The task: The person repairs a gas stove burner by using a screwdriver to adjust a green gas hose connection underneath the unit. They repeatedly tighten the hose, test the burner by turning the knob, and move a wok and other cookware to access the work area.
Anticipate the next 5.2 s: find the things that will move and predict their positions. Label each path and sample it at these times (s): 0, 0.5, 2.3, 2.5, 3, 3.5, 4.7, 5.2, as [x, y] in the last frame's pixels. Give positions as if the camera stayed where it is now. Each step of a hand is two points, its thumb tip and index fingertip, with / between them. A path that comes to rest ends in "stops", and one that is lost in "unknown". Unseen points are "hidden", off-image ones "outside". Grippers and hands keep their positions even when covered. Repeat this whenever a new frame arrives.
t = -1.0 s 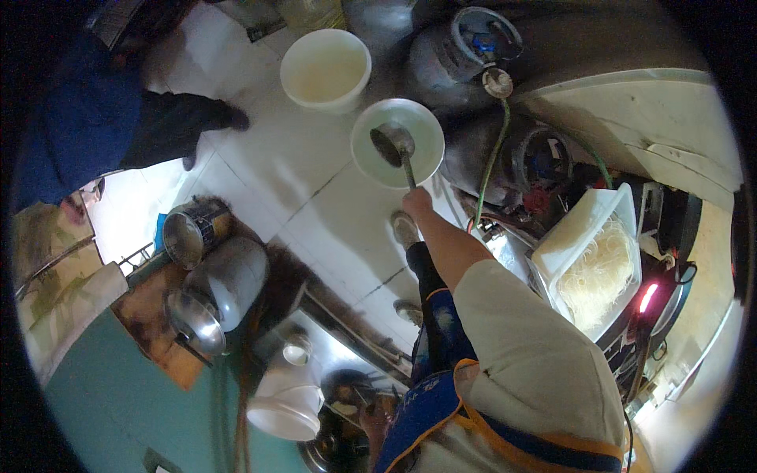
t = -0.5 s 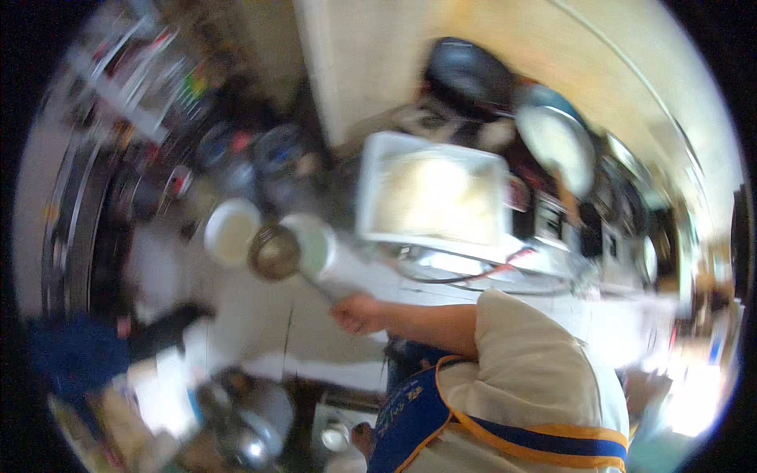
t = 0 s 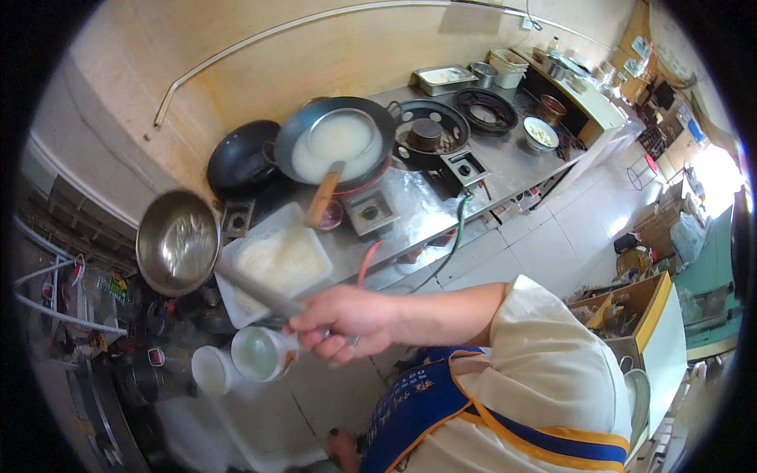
long-handled steel ladle: [199, 254] [452, 102] [429, 113] [429, 113] [428, 112] [427, 111] [415, 106] [412, 109]
thin screwdriver: hidden [383, 386] [419, 374] [419, 369] [420, 369] [417, 367] hidden hidden
left hand: [339, 427]/[342, 431] [395, 388]/[394, 394] [436, 378]/[428, 384] [437, 375]/[430, 381] [438, 371]/[432, 381] [435, 372]/[429, 379] [411, 371]/[403, 379] [413, 374]/[405, 382]
right hand: [297, 320]/[294, 332] [496, 161]/[502, 167] [465, 150]/[467, 152] [465, 151]/[467, 153] [466, 150]/[466, 152] [467, 152]/[468, 154] [467, 163]/[468, 160] [464, 170]/[464, 163]

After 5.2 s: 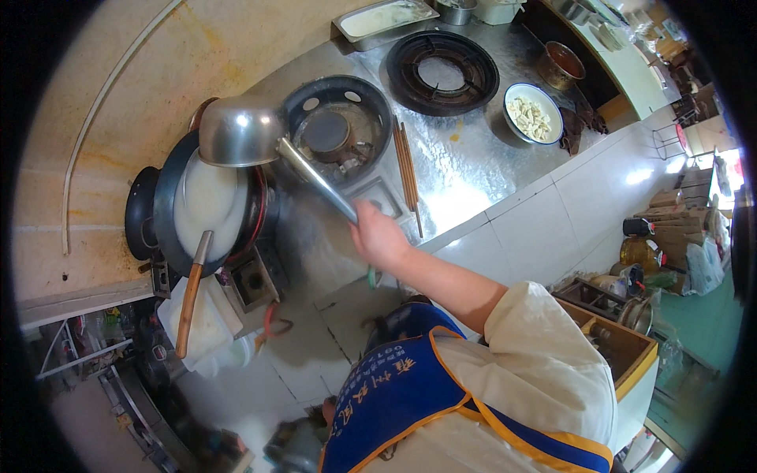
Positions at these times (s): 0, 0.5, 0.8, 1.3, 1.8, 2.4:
long-handled steel ladle: [263, 141] [268, 145] [327, 101] [130, 377] [195, 462] [180, 433]
thin screwdriver: hidden hidden [329, 375] [340, 406] [402, 425] [392, 421]
left hand: [340, 392]/[335, 395] [346, 392]/[340, 394] [347, 381]/[343, 382] [355, 406]/[355, 405] [410, 422]/[411, 419] [402, 418]/[400, 415]
right hand: [354, 226]/[358, 209] [362, 232]/[365, 214] [389, 212]/[390, 201] [225, 382]/[223, 382] [234, 443]/[239, 449] [220, 423]/[223, 428]

